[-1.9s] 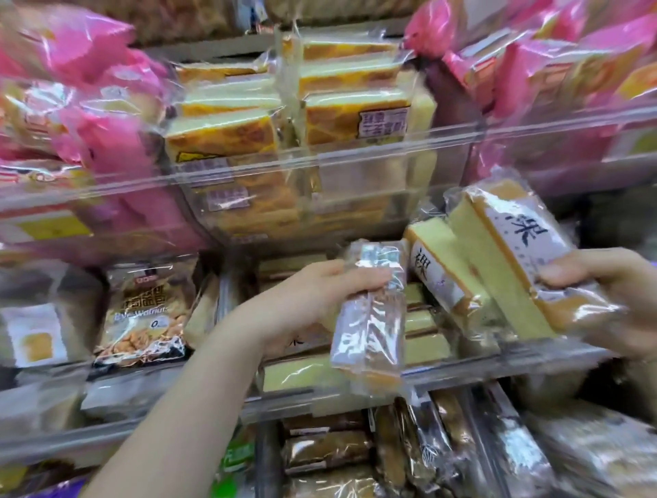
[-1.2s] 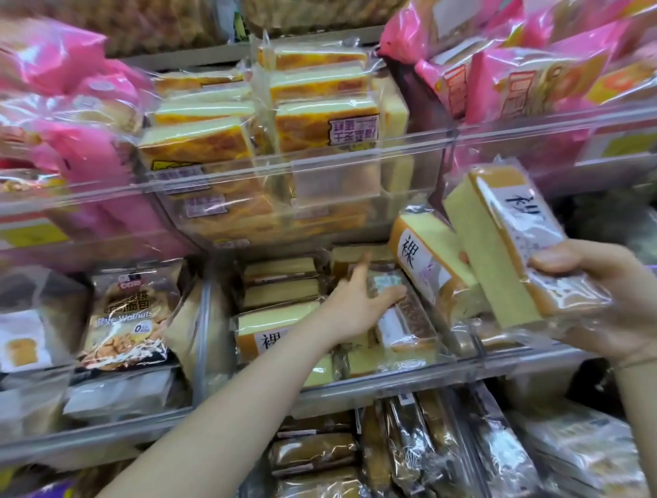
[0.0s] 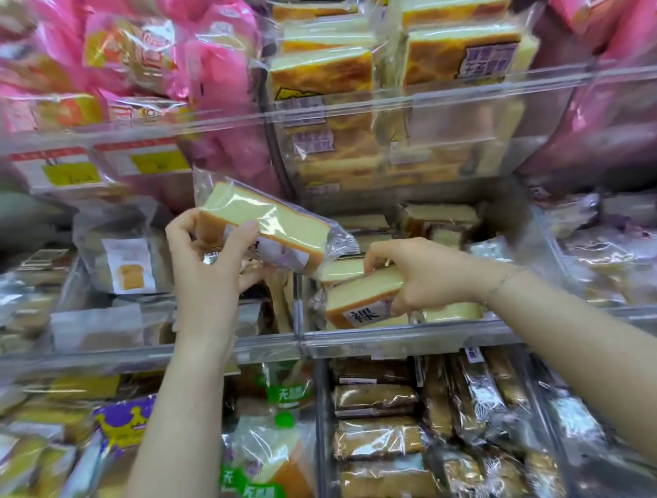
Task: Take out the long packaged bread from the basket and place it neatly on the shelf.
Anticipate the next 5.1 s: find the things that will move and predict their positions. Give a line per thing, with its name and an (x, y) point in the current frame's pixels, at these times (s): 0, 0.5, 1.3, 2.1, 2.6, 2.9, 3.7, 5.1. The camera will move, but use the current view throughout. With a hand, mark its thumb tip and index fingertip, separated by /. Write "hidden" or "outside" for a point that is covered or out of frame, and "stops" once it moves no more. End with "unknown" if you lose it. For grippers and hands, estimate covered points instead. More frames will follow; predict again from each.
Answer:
long packaged bread: (491, 255) (491, 255) (491, 255) (491, 255) (491, 255) (491, 255) (491, 255) (467, 276)
long packaged bread: (269, 226) (292, 244) (429, 269) (394, 304) (379, 315) (374, 317) (387, 316) (358, 321)
long packaged bread: (368, 298) (355, 302) (350, 309) (366, 288) (365, 290) (382, 287) stops
long packaged bread: (446, 238) (446, 238) (446, 238) (446, 238) (446, 238) (446, 238) (441, 277) (378, 222)
long packaged bread: (341, 270) (341, 270) (341, 271) (371, 263) stops
left hand: (252, 223)/(219, 214) (287, 241)/(252, 221) (346, 288)/(348, 259) (344, 303)/(368, 272) (339, 283)/(363, 281) (340, 324)/(342, 310) (386, 316)/(410, 296) (396, 253)/(366, 203)
right hand: (384, 312)/(364, 272) (367, 306)/(375, 267) (467, 284)/(439, 244) (405, 316)/(393, 278) (390, 316)/(390, 298) (392, 307)/(412, 295) (439, 277)/(411, 254) (441, 293)/(442, 230)

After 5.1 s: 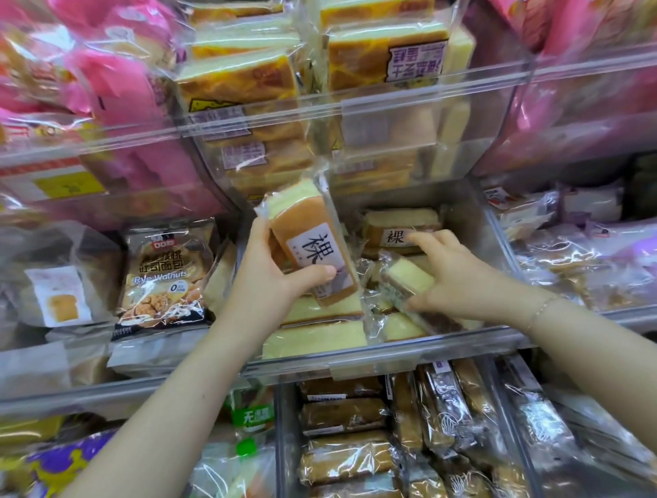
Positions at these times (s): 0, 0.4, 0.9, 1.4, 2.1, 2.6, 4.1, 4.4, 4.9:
long packaged bread: (419, 290) (402, 288) (407, 286) (435, 241) (514, 225) (486, 229) (411, 265) stops
long packaged bread: (311, 241) (316, 281) (304, 294) (347, 281) (412, 257) (396, 250) (397, 242) (393, 241) hidden
left hand: (337, 272)/(304, 218) (330, 281)/(288, 252) (306, 300)/(264, 268) (340, 302)/(302, 274) (406, 256)/(378, 234) (394, 266)/(410, 230) (418, 295)/(385, 219) (414, 295)/(383, 214) (423, 283)/(382, 206)
right hand: (397, 307)/(398, 239) (407, 309)/(393, 271) (421, 292)/(412, 252) (400, 247)/(432, 198) (498, 208)/(529, 175) (480, 250)/(492, 202) (396, 284)/(388, 219) (398, 227)/(404, 216) (391, 224)/(399, 210)

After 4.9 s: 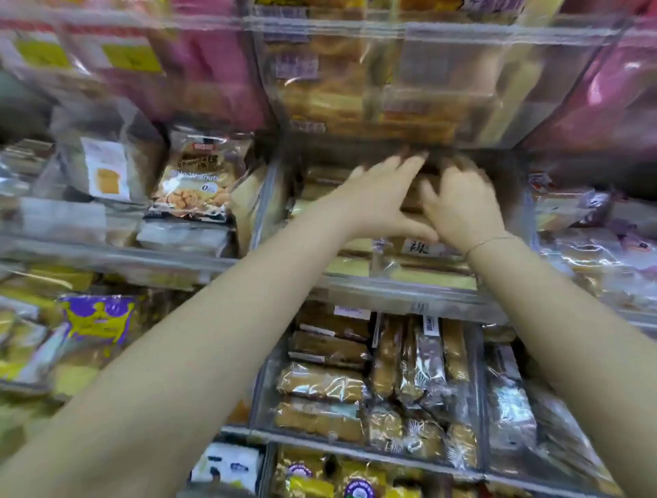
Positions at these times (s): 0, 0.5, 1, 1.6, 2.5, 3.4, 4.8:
long packaged bread: hidden hidden outside outside outside (276, 207) (409, 193)
long packaged bread: hidden outside outside outside outside (469, 217) (445, 237)
left hand: (442, 234)/(425, 154) outside outside outside outside (246, 191)/(268, 185) (403, 220)/(407, 163)
right hand: (429, 176)/(441, 166) outside outside outside outside (489, 241)/(478, 195) (435, 226)/(408, 154)

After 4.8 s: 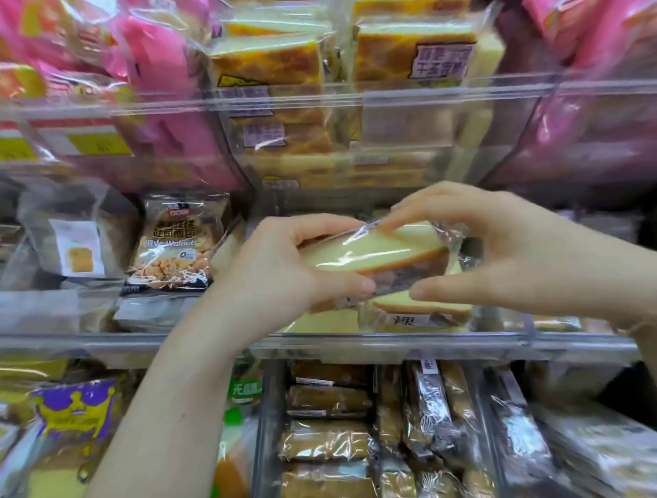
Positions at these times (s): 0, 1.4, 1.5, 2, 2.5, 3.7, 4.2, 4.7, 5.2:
long packaged bread: (378, 259) (415, 314) (416, 314) (425, 319) (430, 323) stops
long packaged bread: (419, 306) (427, 285) (420, 287) stops
left hand: (376, 288)/(372, 229) (414, 286)/(418, 269) (425, 298)/(433, 257) (423, 324)/(439, 270) (395, 244)/(388, 210) (389, 231)/(396, 220) (387, 231)/(388, 227) (378, 257)/(385, 248) (378, 245)/(378, 248)
right hand: (407, 296)/(370, 228) (435, 319)/(430, 309) (445, 306)/(432, 300) (460, 308)/(459, 305) (406, 241)/(417, 218) (456, 234)/(437, 226) (461, 224)/(443, 223) (456, 268)/(437, 253) (450, 246)/(448, 250)

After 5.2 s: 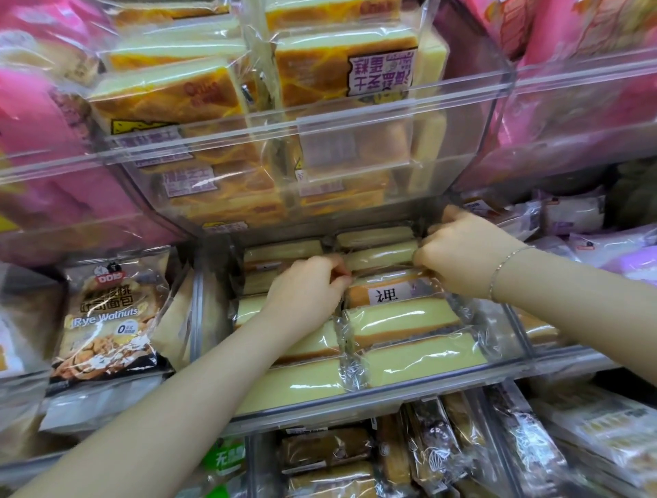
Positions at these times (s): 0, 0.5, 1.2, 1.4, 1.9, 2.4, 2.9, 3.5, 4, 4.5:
long packaged bread: (313, 344) (313, 344) (313, 344) (313, 344) (313, 344) hidden hidden (291, 345) (281, 349) (286, 342)
left hand: (350, 273)/(351, 276) (369, 339)/(361, 311) (383, 344)/(373, 325) (379, 381)/(380, 348) (359, 343)/(348, 348) (380, 351)/(378, 342) (396, 365)/(391, 336) (266, 351)/(273, 329) (260, 345)/(261, 333) (241, 362)/(232, 364)
right hand: (428, 262)/(426, 266) (442, 309)/(423, 294) (438, 306)/(421, 296) (457, 339)/(433, 330) (448, 318)/(451, 318) (455, 333)/(460, 343) (461, 338)/(440, 327) (307, 330)/(293, 315) (311, 336)/(299, 320) (316, 362)/(327, 361)

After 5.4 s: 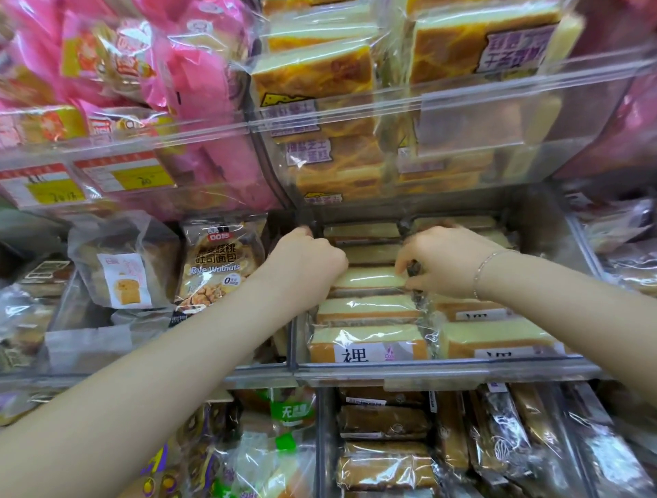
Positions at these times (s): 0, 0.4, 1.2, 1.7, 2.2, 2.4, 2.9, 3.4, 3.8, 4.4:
long packaged bread: (368, 344) (368, 344) (368, 344) (368, 344) (368, 344) (368, 344) (377, 344) (385, 346) stops
left hand: (323, 260)/(328, 273) (323, 249)/(333, 257) unknown
right hand: (398, 274)/(388, 267) (397, 264)/(392, 263) (390, 234)/(393, 240) (402, 238)/(404, 241) (395, 239)/(379, 226) (401, 251)/(382, 225) (418, 336)/(404, 321) (465, 310)/(439, 274) (426, 283)/(417, 247) (384, 306)/(370, 289)

